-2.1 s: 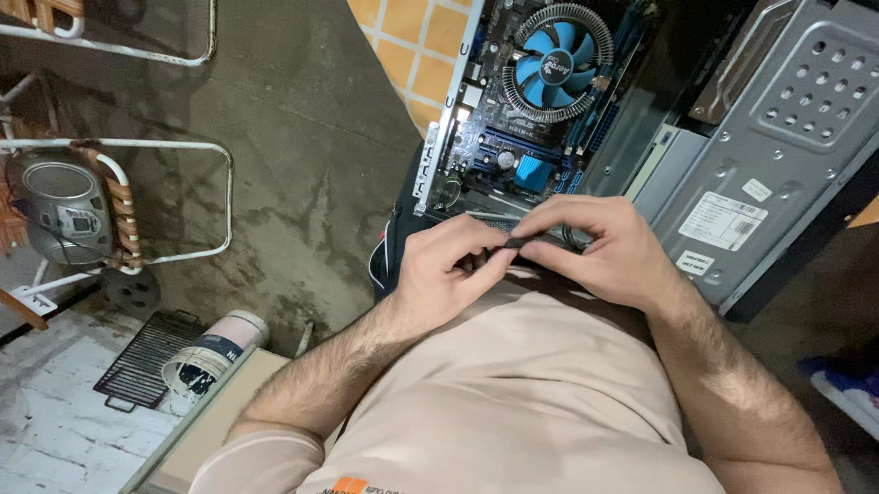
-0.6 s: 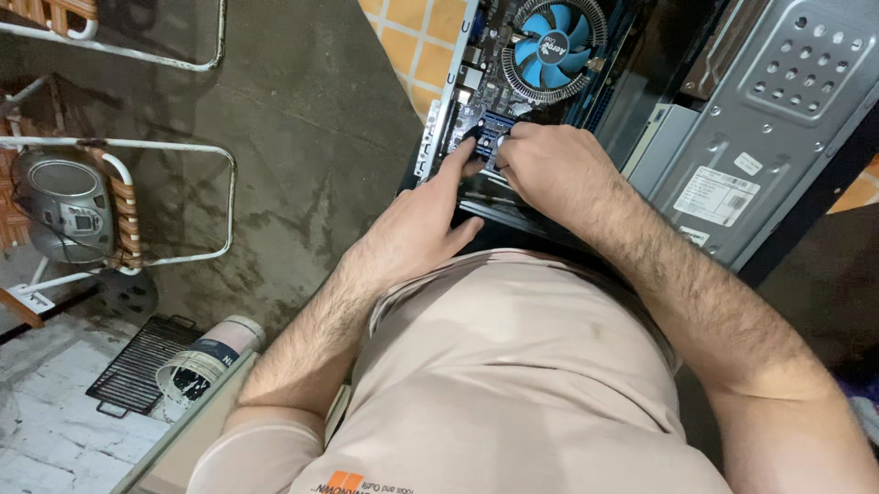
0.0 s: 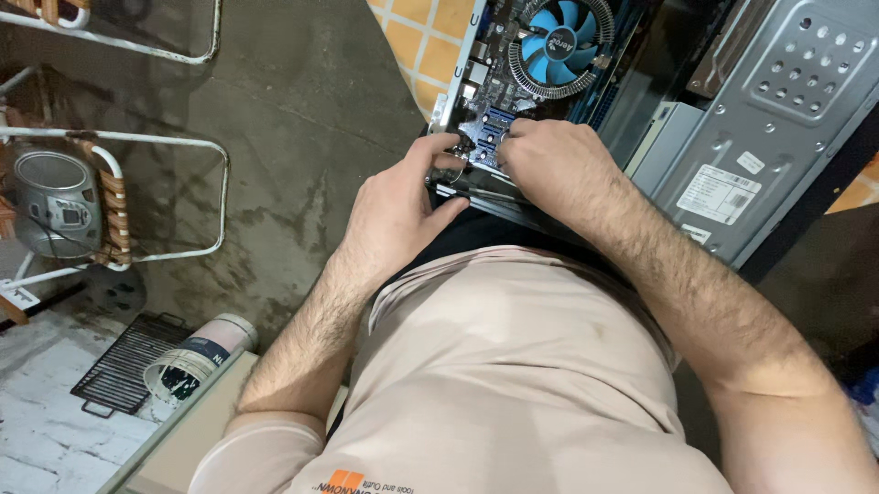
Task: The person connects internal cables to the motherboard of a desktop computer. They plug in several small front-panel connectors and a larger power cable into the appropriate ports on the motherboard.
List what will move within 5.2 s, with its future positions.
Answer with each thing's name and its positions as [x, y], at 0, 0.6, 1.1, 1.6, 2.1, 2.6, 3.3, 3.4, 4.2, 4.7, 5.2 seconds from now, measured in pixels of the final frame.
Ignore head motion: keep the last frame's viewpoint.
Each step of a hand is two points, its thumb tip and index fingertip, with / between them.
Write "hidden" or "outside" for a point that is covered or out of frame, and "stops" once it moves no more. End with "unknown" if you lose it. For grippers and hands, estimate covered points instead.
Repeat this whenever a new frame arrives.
left hand: [453, 205]/[454, 140] [454, 206]/[460, 147] [496, 177]/[501, 160] [491, 176]/[494, 161] [509, 201]/[503, 170] [519, 208]/[510, 166] stops
right hand: [512, 155]/[518, 163] [506, 157]/[512, 164] [519, 178]/[524, 179] [516, 207]/[516, 203] [526, 188]/[513, 193] [523, 184]/[518, 195] [519, 192]/[508, 175] [519, 192]/[509, 172] [511, 196]/[507, 170] stops

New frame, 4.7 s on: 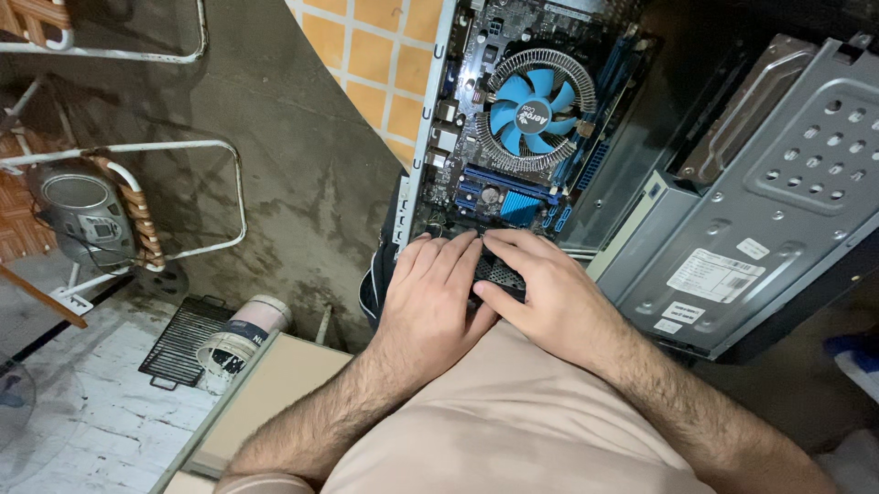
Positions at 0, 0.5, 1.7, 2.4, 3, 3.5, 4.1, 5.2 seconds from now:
front-panel cable with small black connector: [481, 235] [481, 233] [478, 234] [477, 231] [481, 229] [481, 228] [482, 227] [472, 266]
left hand: [495, 291]/[479, 242] [495, 291]/[477, 242] [494, 285]/[475, 236] [498, 292]/[476, 234] [502, 293]/[478, 233] [506, 293]/[479, 233] [505, 293]/[480, 233] [461, 267]/[432, 261]
right hand: [478, 283]/[478, 236] [481, 283]/[480, 236] [481, 287]/[473, 238] [475, 296]/[474, 238] [477, 302]/[481, 239] [476, 303]/[481, 236] [482, 311]/[480, 235] [495, 294]/[495, 298]

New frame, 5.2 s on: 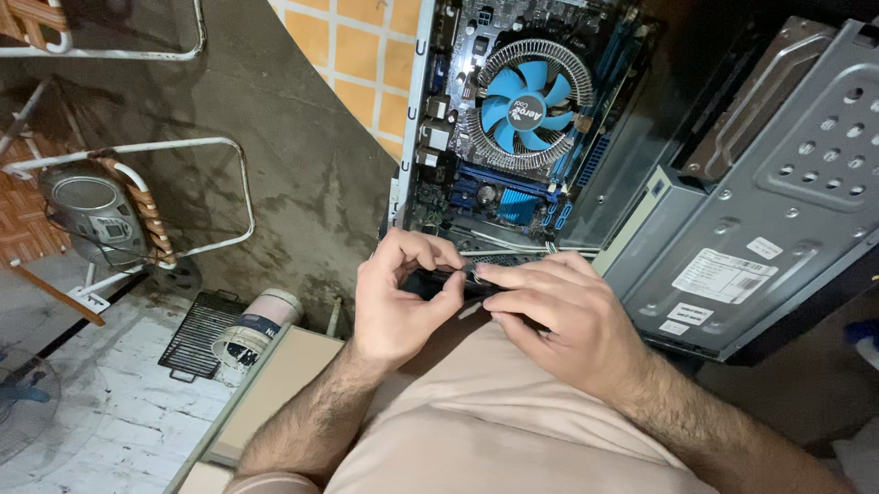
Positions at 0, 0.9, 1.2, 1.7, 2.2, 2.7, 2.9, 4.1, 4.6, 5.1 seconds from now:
front-panel cable with small black connector: [468, 274] [474, 282] [478, 283] [485, 294] [493, 314] [490, 319] [492, 307] [479, 290] [478, 248] [479, 238]
left hand: [457, 275]/[427, 271] [464, 280]/[465, 267] [471, 282]/[470, 270] [486, 300]/[480, 285] [497, 326]/[468, 320] [505, 333]/[487, 325] [490, 319]/[490, 312] [471, 292]/[483, 288] [481, 280]/[476, 251] [501, 289]/[473, 244]
right hand: [492, 303]/[492, 308] [493, 306]/[486, 303] [497, 305]/[492, 307] [493, 301]/[501, 299] [493, 305]/[495, 316] [495, 308]/[489, 316] [492, 307]/[491, 314] [493, 308]/[482, 292] [493, 251]/[482, 241] [492, 261]/[484, 263]

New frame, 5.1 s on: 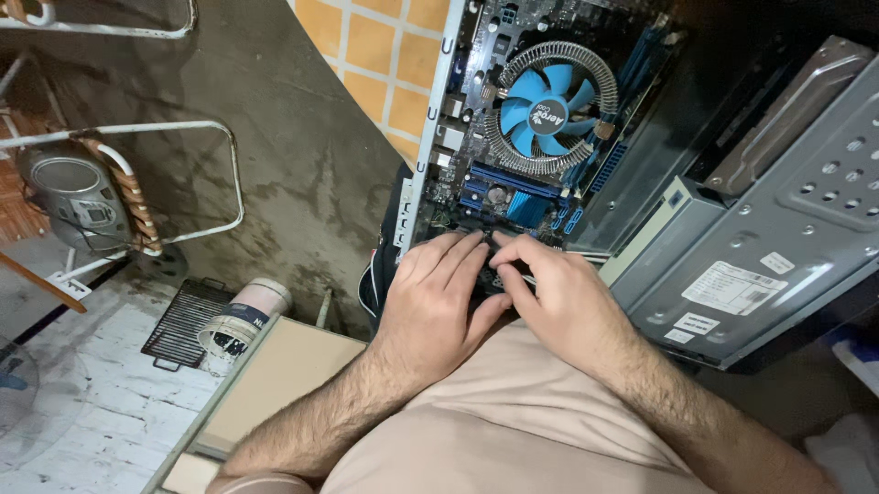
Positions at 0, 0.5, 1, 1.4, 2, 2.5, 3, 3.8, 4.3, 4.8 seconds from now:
front-panel cable with small black connector: [490, 240] [489, 237] [488, 234] [487, 233] [488, 231] [490, 225] [494, 223] [514, 267] [454, 245] [493, 254]
left hand: [512, 293]/[484, 246] [517, 304]/[483, 242] [518, 307]/[483, 240] [518, 308]/[483, 238] [524, 314]/[487, 237] [530, 309]/[492, 234] [530, 313]/[493, 233] [431, 290]/[430, 270] [391, 280]/[395, 286] [417, 284]/[421, 270]
right hand: [503, 264]/[494, 265] [502, 269]/[493, 265] [499, 271]/[490, 267] [500, 272]/[489, 266] [496, 281]/[491, 274] [494, 285]/[496, 277] [488, 287]/[494, 265] [511, 281]/[503, 260] [460, 257]/[460, 249] [509, 269]/[501, 253]

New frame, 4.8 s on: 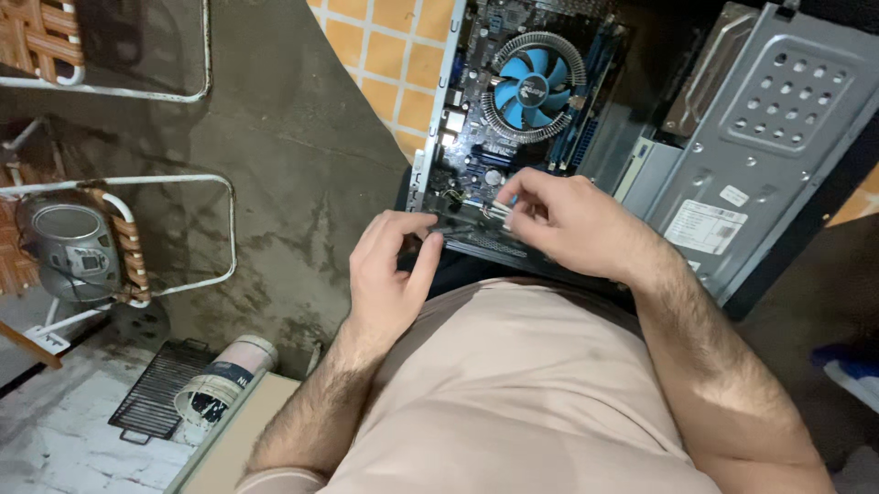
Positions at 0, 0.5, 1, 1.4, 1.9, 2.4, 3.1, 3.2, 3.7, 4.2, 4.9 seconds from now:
front-panel cable with small black connector: [500, 209] [499, 209] [498, 216] [488, 229] [487, 239] [511, 250] [500, 253] [501, 257] [527, 235] [475, 226] [479, 213]
left hand: [435, 231]/[438, 217] [431, 231]/[442, 233] [430, 231]/[442, 231] [442, 233]/[448, 229] [473, 239]/[470, 211] [513, 259]/[507, 250] [492, 255]/[498, 239] [494, 259]/[500, 244] [451, 230]/[460, 217] [434, 247]/[423, 235] [451, 226]/[443, 218]
right hand: [515, 217]/[506, 210] [509, 211]/[497, 201] [513, 224]/[509, 212] [495, 236]/[477, 219] [499, 239]/[493, 237] [516, 247]/[502, 249] [515, 253]/[502, 257] [516, 251]/[501, 253] [535, 239]/[528, 233] [485, 226]/[475, 219] [496, 214]/[481, 205]

